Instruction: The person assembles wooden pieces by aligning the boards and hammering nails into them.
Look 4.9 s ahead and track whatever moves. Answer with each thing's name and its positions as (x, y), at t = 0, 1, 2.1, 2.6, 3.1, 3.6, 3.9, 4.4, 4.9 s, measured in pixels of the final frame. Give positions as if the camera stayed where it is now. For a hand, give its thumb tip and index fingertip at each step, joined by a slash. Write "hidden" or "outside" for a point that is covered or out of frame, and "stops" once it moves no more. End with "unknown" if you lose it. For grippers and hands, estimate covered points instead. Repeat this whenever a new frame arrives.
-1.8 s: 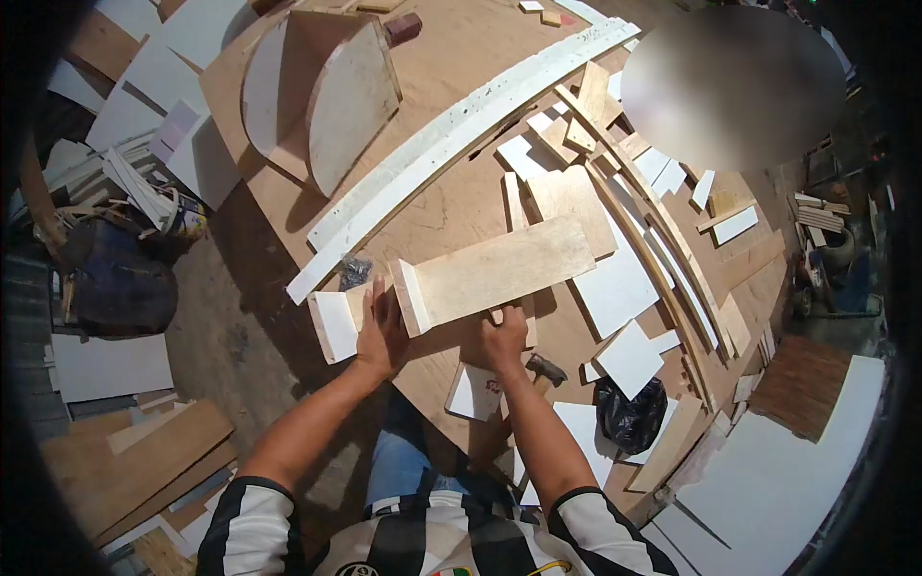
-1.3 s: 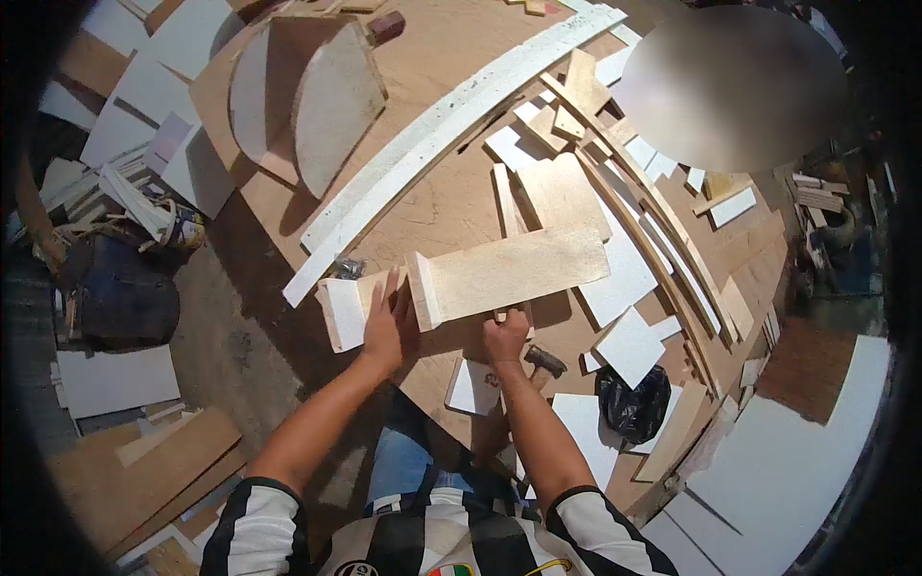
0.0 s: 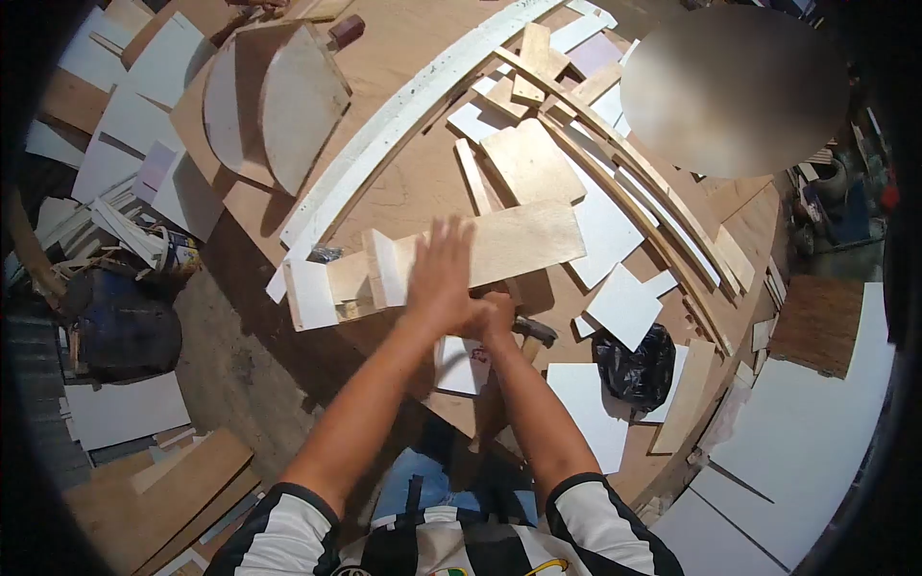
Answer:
left hand: (489, 302)/(469, 223) (464, 293)/(457, 212) stops

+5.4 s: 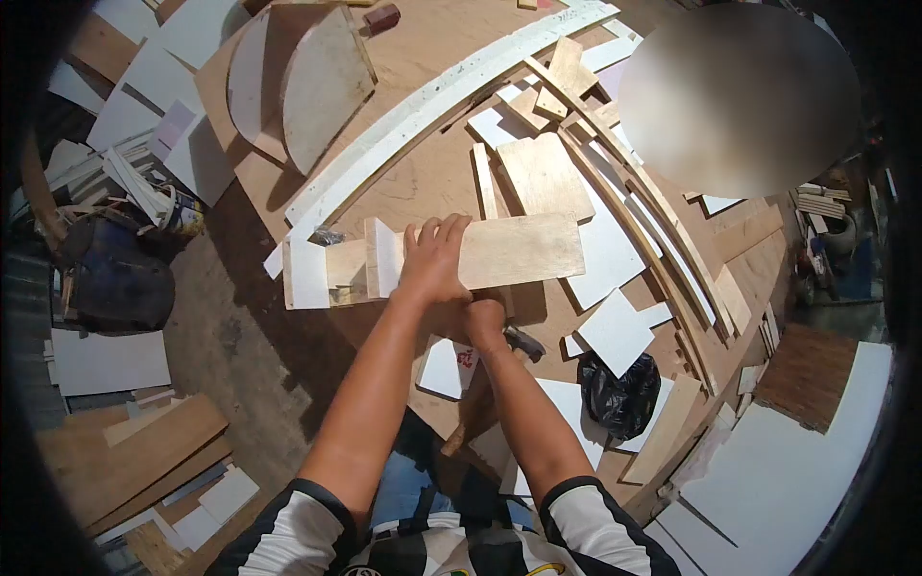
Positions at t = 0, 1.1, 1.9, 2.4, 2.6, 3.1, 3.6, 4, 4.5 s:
left hand: (463, 294)/(464, 218) (465, 293)/(466, 218) (465, 296)/(464, 219) (463, 294)/(464, 218) (462, 295)/(463, 217) (461, 313)/(446, 230) (475, 318)/(449, 236) (514, 317)/(504, 271) (624, 413)/(634, 401)
right hand: (459, 302)/(463, 307) (454, 298)/(460, 297) (465, 307)/(467, 308) (463, 309)/(466, 310) (462, 303)/(464, 310) (459, 309)/(466, 314) (552, 358)/(562, 347) (629, 406)/(635, 397) (633, 404)/(643, 395)

